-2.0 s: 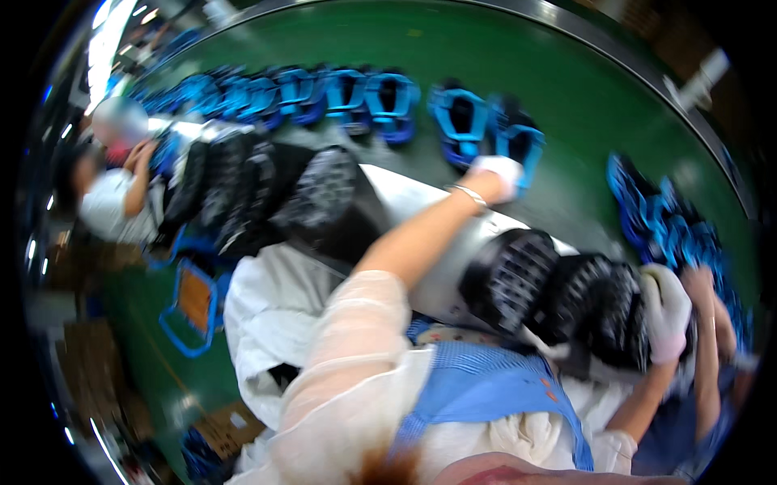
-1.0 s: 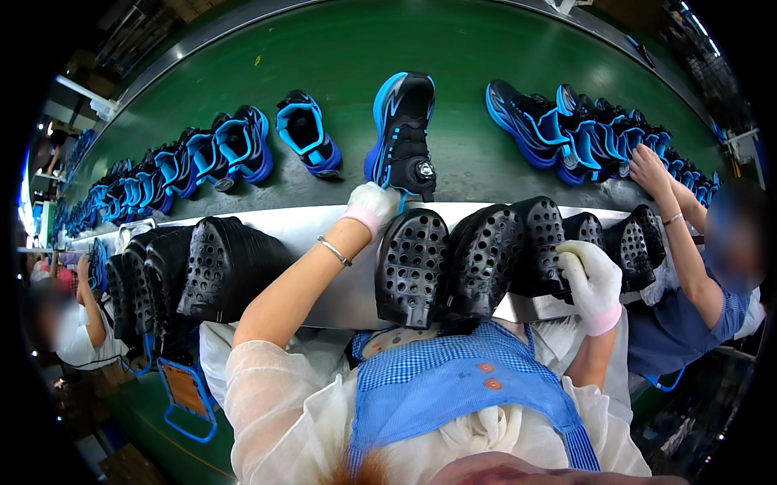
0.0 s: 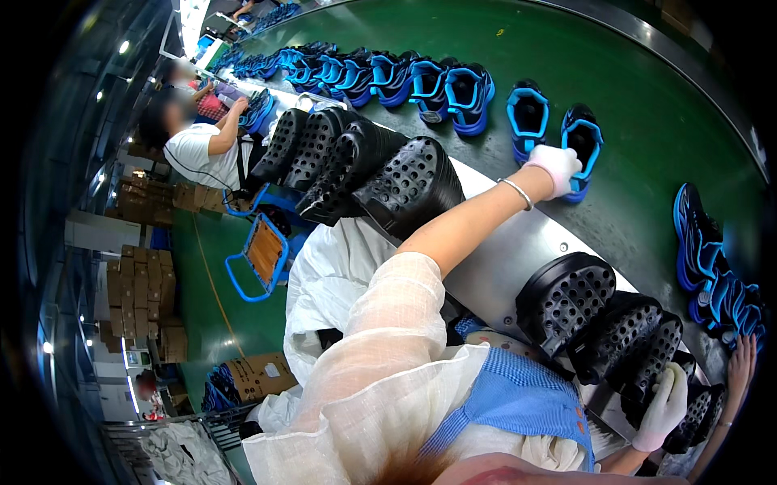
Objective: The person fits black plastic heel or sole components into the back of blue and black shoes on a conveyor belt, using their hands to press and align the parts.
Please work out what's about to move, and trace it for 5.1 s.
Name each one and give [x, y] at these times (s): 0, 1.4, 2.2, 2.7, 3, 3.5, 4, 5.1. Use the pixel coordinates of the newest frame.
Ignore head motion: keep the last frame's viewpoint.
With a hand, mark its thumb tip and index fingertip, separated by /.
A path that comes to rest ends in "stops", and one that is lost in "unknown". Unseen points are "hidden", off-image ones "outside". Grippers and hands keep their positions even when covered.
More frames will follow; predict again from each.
black and blue sneaker: [579, 148] [552, 123] stops
black and blue sneaker: [693, 236] [688, 236] [640, 202] [644, 206] [644, 206] [644, 206] [637, 195] [637, 193]
black perforated plastic insert: hidden [718, 418] [707, 419] [710, 421] [699, 288] [630, 188] [654, 216] hidden
left hand: [569, 184]/[572, 177] [675, 272]/[686, 247] [619, 213]/[632, 200] [630, 211]/[641, 195] [690, 205]/[693, 214] [630, 133]/[638, 147] [636, 186]/[641, 147] [646, 232]/[639, 223]
right hand: [671, 375]/[669, 367] [680, 434]/[683, 428] [669, 450]/[687, 441] [682, 455]/[699, 449] [692, 355]/[716, 334] [636, 220]/[653, 223] [669, 233]/[680, 239] [649, 209]/[654, 207]

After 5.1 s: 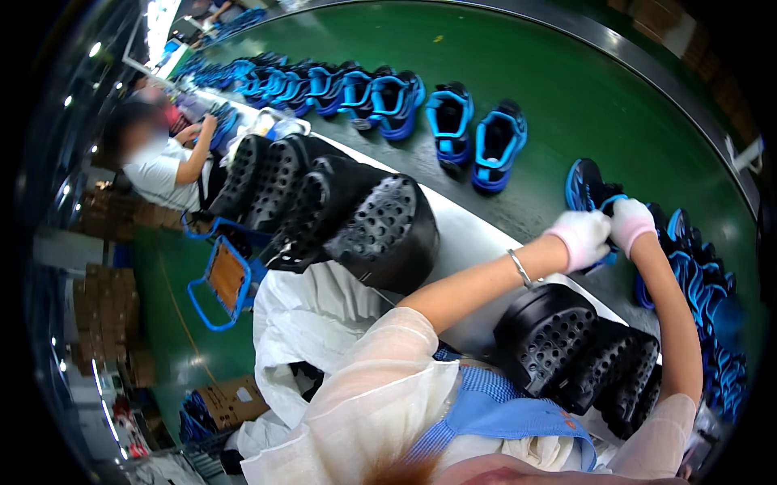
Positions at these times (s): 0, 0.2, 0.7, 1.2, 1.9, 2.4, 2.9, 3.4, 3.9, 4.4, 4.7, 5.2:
black and blue sneaker: [592, 206] [588, 204] [587, 205] [585, 206] [586, 201] [592, 210] [579, 207] [577, 209] [598, 206] [610, 230] [600, 216] [581, 225]
left hand: [604, 245]/[596, 236] [597, 260]/[594, 245] [593, 260]/[591, 248] [591, 260]/[585, 247] [591, 259]/[581, 249] [589, 254]/[587, 235] [576, 215]/[557, 199] [573, 213]/[560, 198] [569, 223]/[571, 208] [568, 236]/[580, 214] [573, 228]/[575, 205] [577, 222]/[560, 208]
right hand: [606, 219]/[611, 216] [598, 220]/[609, 220] [592, 221]/[598, 216] [591, 216]/[599, 217] [594, 217]/[595, 214] [605, 230]/[615, 235] [584, 217]/[594, 218] [583, 216]/[589, 219] [631, 203]/[636, 186] [637, 197]/[643, 183] [637, 203]/[644, 185] [587, 228]/[599, 206]

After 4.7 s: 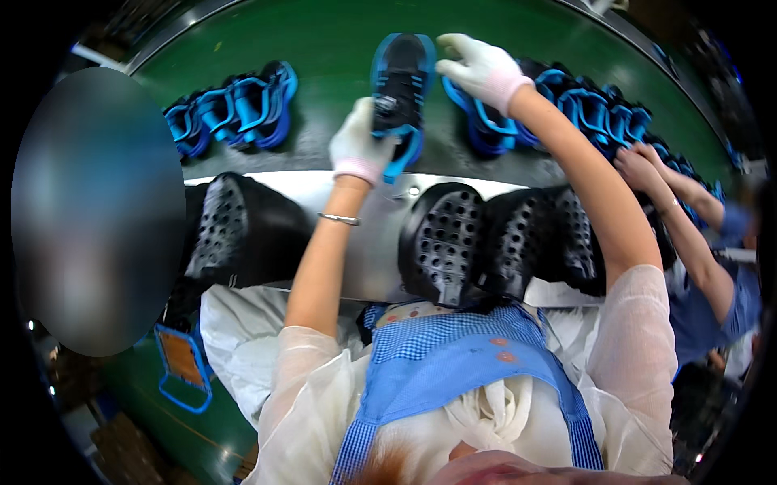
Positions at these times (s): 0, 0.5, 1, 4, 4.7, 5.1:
black and blue sneaker: [402, 99] [398, 120] [397, 125] [338, 81] stops
black and blue sneaker: [478, 116] [478, 116] [478, 116] [478, 116] [478, 116] [445, 85]
black perforated plastic insert: hidden hidden hidden [672, 189] [492, 103] [501, 110]
left hand: [386, 127]/[374, 105] [396, 120]/[376, 118] [398, 116]/[384, 121] [571, 129]/[544, 87] [492, 95]/[498, 93] [478, 138]/[465, 113]
right hand: [437, 63]/[443, 44] [407, 119]/[414, 93] [407, 116]/[414, 108] [681, 224]/[693, 192] [526, 141]/[539, 129] [521, 116]/[546, 125]

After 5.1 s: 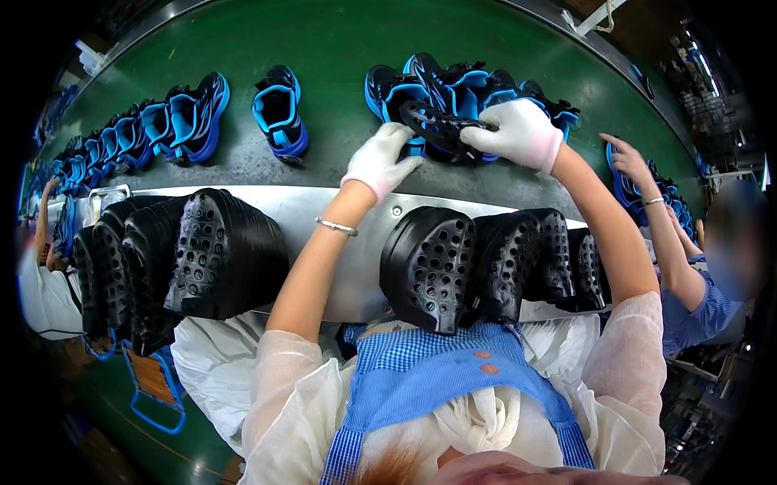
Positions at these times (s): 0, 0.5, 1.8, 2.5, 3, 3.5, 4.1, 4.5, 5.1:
black and blue sneaker: [392, 103] [392, 104] [372, 99] [379, 104] [363, 118] [357, 115] [370, 112] [374, 107] [369, 112]
black and blue sneaker: [432, 87] [432, 87] [432, 87] [432, 87] [432, 87] [432, 87] [445, 98] [490, 117] [480, 120]
black and blue sneaker: [469, 95] [469, 95] [469, 95] [469, 95] [469, 95] [469, 95] [467, 98] [506, 123] [501, 133]
left hand: [425, 157]/[413, 131] [425, 150]/[419, 139] [411, 152]/[400, 146] [410, 146]/[394, 132] [366, 127]/[350, 128] [358, 123]/[340, 131] [374, 142]/[358, 120] [374, 123]/[356, 120] [368, 104]/[353, 83]
right hand: [467, 135]/[495, 141] [405, 102]/[428, 107] [395, 118]/[393, 114] [407, 104]/[422, 105] [383, 123]/[383, 117] [379, 123]/[380, 119] [445, 138]/[444, 118] [485, 154]/[488, 143] [491, 184]/[491, 166]

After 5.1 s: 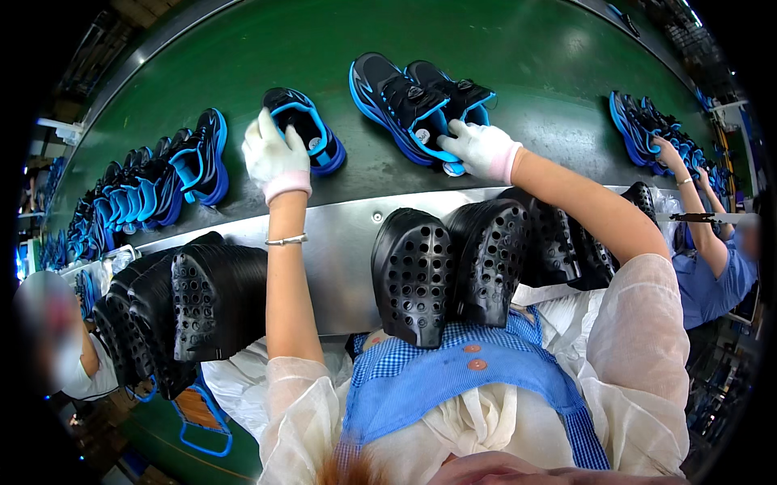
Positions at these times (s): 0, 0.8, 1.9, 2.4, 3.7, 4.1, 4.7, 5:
black and blue sneaker: [303, 129] [269, 135] stops
black and blue sneaker: [396, 108] [418, 114] [417, 108] [414, 114] [418, 135] [383, 130] stops
black and blue sneaker: [452, 105] [461, 115] [499, 116] [523, 144] stops
black perforated plastic insert: hidden hidden [658, 225] [658, 225] hidden hidden [432, 112] [469, 117]
left hand: [294, 124]/[272, 109] [393, 96]/[363, 67] [393, 122]/[380, 89] [394, 115]/[380, 111] [401, 117]/[393, 104] [539, 98]/[530, 111] [412, 76]/[425, 89] [421, 144]/[408, 127]
right hand: [455, 164]/[450, 144] [466, 186]/[449, 169] [523, 141]/[511, 130] [663, 249]/[665, 243] unknown

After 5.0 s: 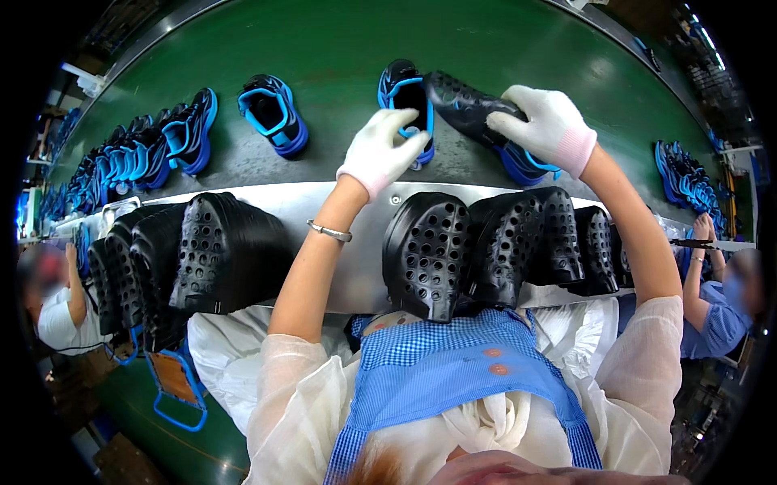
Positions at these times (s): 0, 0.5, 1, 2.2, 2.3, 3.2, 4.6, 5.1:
black and blue sneaker: [407, 109] [399, 106] [397, 105] [397, 113] [392, 107] [375, 106] [387, 104] [387, 104]
black perforated plastic insert: [474, 110] [418, 105] hidden hidden hidden hidden hidden hidden
black perforated plastic insert: hidden hidden hidden hidden hidden [647, 241] [475, 129] [462, 136]
left hand: [424, 133]/[414, 117] [438, 146]/[431, 138] [436, 155]/[422, 152] [415, 144]/[401, 148] [404, 140]/[389, 141] [391, 143]/[375, 144] [473, 117]/[488, 103] [463, 128]/[466, 124]
right hand: [492, 120]/[510, 113] [429, 104]/[450, 100] [418, 114]/[417, 111] [562, 147]/[566, 143] [640, 176]/[640, 172] [649, 264]/[658, 252] [520, 160]/[525, 133] [498, 161]/[509, 156]

